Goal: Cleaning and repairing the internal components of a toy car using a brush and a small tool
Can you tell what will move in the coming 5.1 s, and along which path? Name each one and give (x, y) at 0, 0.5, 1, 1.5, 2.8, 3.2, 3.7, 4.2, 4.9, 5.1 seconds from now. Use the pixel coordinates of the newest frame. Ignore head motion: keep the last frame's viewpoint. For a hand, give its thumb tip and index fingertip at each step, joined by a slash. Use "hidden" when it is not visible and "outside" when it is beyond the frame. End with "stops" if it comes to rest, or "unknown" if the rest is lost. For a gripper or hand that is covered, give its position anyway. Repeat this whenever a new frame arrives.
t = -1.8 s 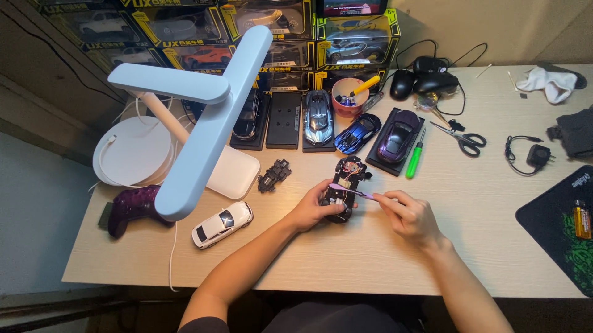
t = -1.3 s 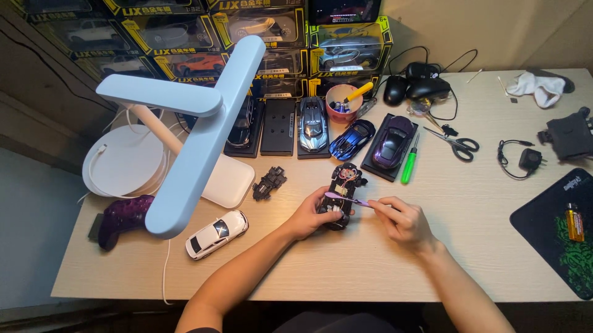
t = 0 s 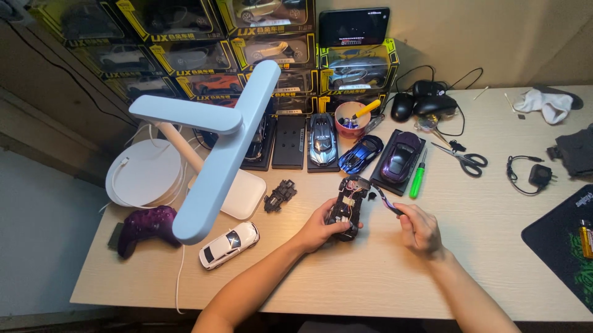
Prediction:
black toy car with exposed wiring: (347, 207) (346, 207) (343, 203) (347, 202) (335, 200) stops
purple toothbrush: (388, 203) (394, 199) (393, 204) (393, 206) (376, 190) (374, 198) stops
left hand: (356, 230)/(353, 199) (353, 229)/(351, 199) (348, 215)/(348, 194) (347, 209)/(351, 196) (326, 195)/(337, 189) (326, 194)/(335, 188) (327, 195)/(337, 190) (330, 196)/(340, 191) (333, 197)/(342, 200) (333, 195)/(341, 192)
right hand: (403, 215)/(394, 206) (402, 210)/(396, 200) (402, 214)/(396, 205) (400, 217)/(398, 208) (388, 200)/(380, 194) (390, 203)/(382, 197) (387, 206)/(380, 203) (386, 209)/(379, 206) (389, 212)/(379, 204) (390, 207)/(382, 204)

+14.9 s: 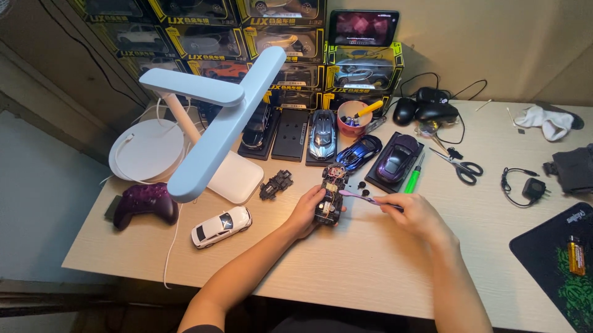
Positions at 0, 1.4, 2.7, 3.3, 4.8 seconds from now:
black toy car with exposed wiring: (331, 194) (341, 208) (330, 189) (335, 196) (335, 198)
purple toothbrush: (370, 200) (383, 188) (367, 184) (366, 183) (376, 178)
left hand: (328, 187)/(336, 185) (339, 204)/(347, 200) (324, 187)/(334, 183) (331, 193)/(340, 190) (331, 193)/(340, 192)
right hand: (380, 206)/(375, 202) (402, 200)/(393, 193) (374, 197)/(368, 188) (375, 197)/(370, 188) (388, 193)/(383, 186)

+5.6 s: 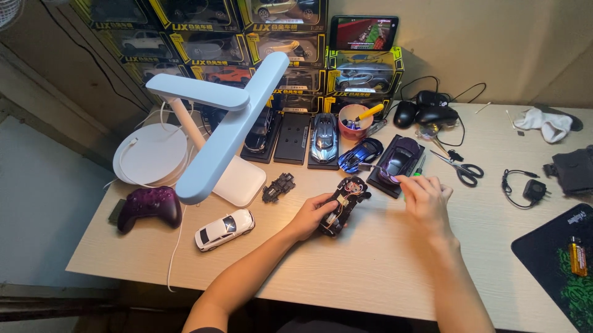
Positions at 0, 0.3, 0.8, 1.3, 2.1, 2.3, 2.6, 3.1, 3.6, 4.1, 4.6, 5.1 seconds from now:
purple toothbrush: (385, 174) (381, 181) (374, 185) (381, 183) (383, 184) (384, 184) (382, 184) (381, 184) (383, 185) (381, 185) (386, 183) (380, 185)
right hand: (402, 186)/(396, 179) (397, 190)/(389, 185) (391, 193)/(385, 189) (397, 192)/(391, 187) (399, 192)/(393, 189) (400, 192)/(394, 188) (399, 192)/(393, 189) (397, 193)/(393, 190) (399, 193)/(394, 190) (397, 193)/(392, 191) (403, 192)/(398, 189) (396, 193)/(391, 191)

